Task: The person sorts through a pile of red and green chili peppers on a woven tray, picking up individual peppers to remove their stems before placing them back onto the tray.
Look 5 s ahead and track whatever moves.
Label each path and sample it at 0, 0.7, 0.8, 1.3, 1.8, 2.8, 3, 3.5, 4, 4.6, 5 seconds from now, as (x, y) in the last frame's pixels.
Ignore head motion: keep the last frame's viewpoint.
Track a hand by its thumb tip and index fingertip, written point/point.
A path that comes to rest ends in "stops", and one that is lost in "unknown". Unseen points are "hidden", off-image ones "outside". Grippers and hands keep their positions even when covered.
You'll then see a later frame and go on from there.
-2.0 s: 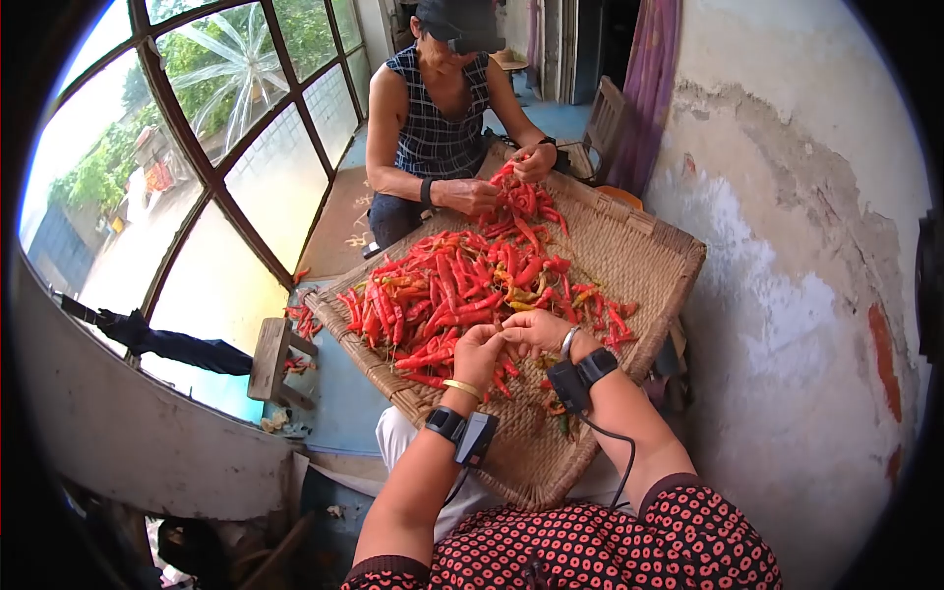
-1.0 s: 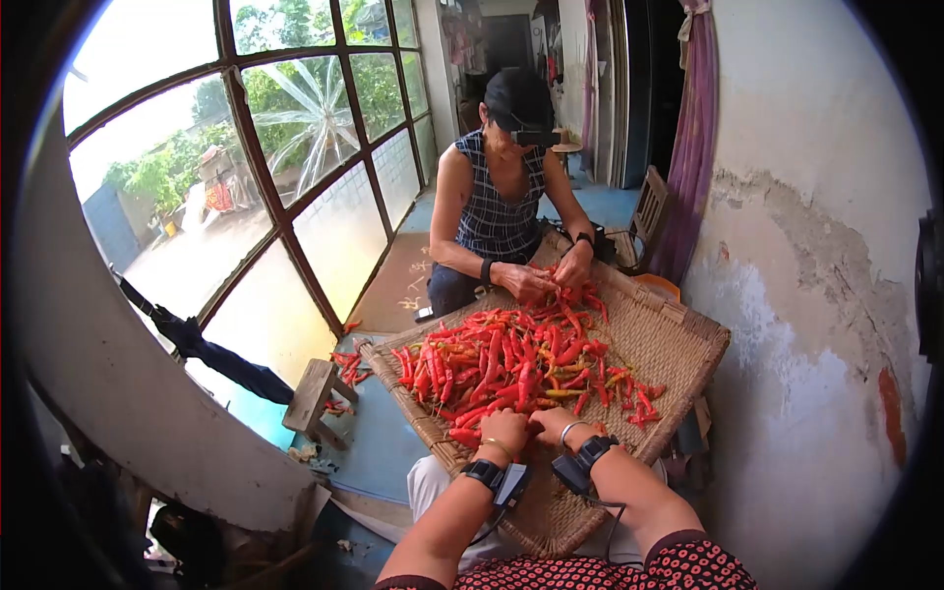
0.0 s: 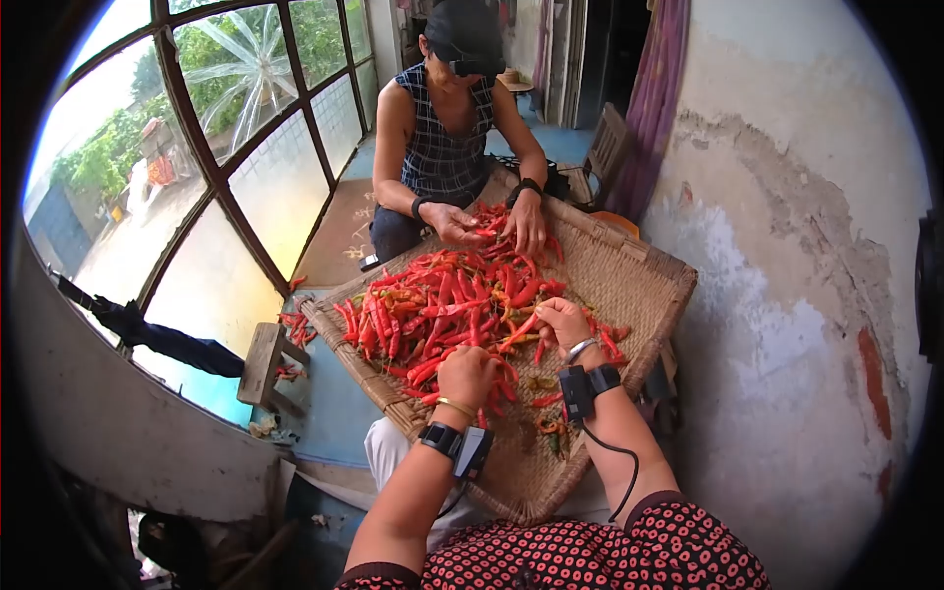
long red chili pepper: hidden hidden hidden hidden hidden (491, 355) (543, 266) hidden hidden hidden hidden
red chili pepper: hidden hidden hidden hidden hidden hidden (479, 341) (486, 348) (498, 343) (539, 295) hidden
left hand: (494, 362)/(484, 357) (486, 380)/(480, 376) (486, 368)/(479, 361) (472, 336)/(477, 341) (490, 387)/(479, 386) (469, 342)/(469, 339) (471, 355)/(466, 346) (483, 369)/(480, 367) (491, 359)/(492, 355) (485, 377)/(473, 352) (487, 373)/(480, 356)
right hand: (536, 308)/(536, 315) (494, 362)/(493, 350) (493, 366)/(493, 352) (487, 362)/(490, 371) (498, 377)/(508, 370) (495, 367)/(502, 375) (533, 303)/(534, 302) (490, 371)/(493, 361) (496, 355)/(493, 335) (539, 305)/(533, 309) (490, 367)/(492, 361)

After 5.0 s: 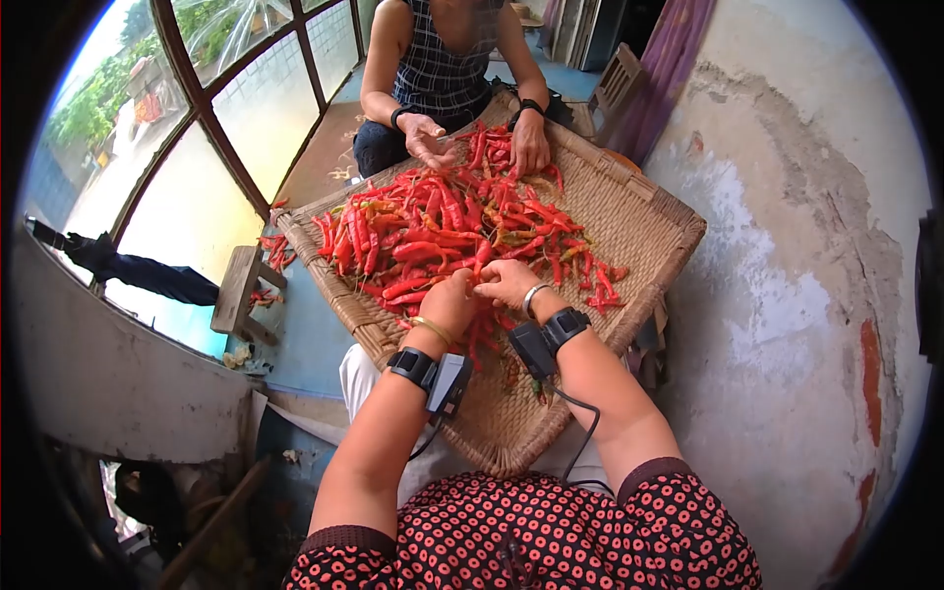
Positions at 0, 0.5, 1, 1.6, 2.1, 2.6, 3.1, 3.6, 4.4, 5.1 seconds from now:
plump red chili pepper: (482, 257) (496, 276) (543, 213) hidden hidden hidden hidden hidden hidden hidden
long curved red chili pepper: hidden hidden hidden hidden (491, 290) (542, 167) (546, 183) stops
left hand: (472, 298)/(464, 279) (487, 284)/(480, 270) (467, 255)/(471, 254) (471, 279)/(463, 277) (474, 309)/(471, 304) (481, 288)/(475, 284) (476, 303)/(465, 295) (479, 286)/(471, 285) (480, 302)/(476, 291) (472, 277)/(466, 266)
right hand: (475, 291)/(477, 285) (507, 272)/(503, 271) (514, 238)/(512, 223) (503, 298)/(510, 301) (496, 299)/(509, 293) (514, 257)/(516, 246) (506, 287)/(511, 290) (486, 285)/(480, 276) (522, 238)/(522, 233) (501, 286)/(506, 285)

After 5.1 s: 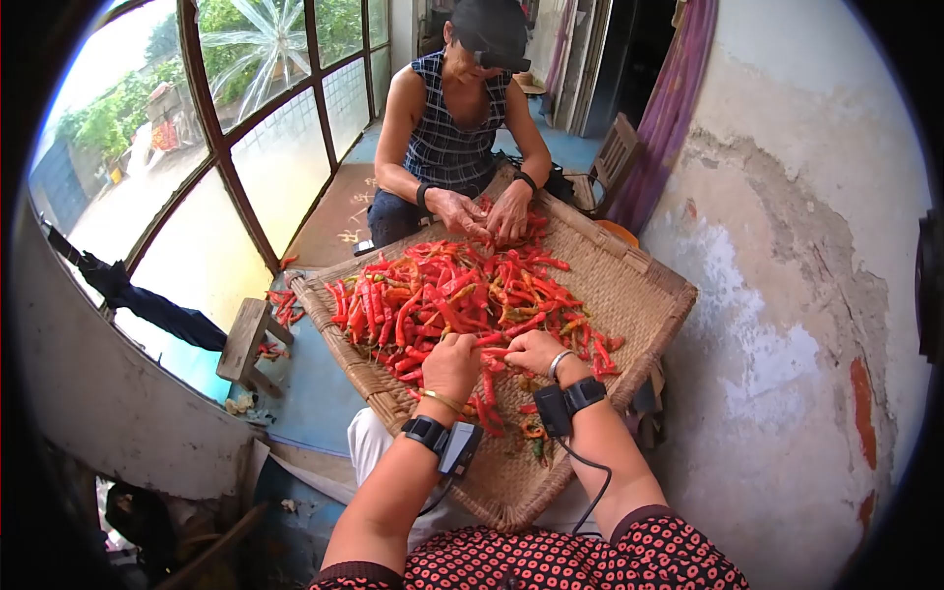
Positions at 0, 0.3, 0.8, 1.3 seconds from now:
thin red chili pepper: (494, 353) (552, 310) hidden hidden
left hand: (480, 351)/(474, 341) (450, 358)/(446, 351) (469, 355)/(467, 351) (474, 339)/(469, 335)
right hand: (505, 359)/(510, 358) (552, 295)/(544, 301) (553, 286)/(543, 287) (478, 366)/(474, 362)

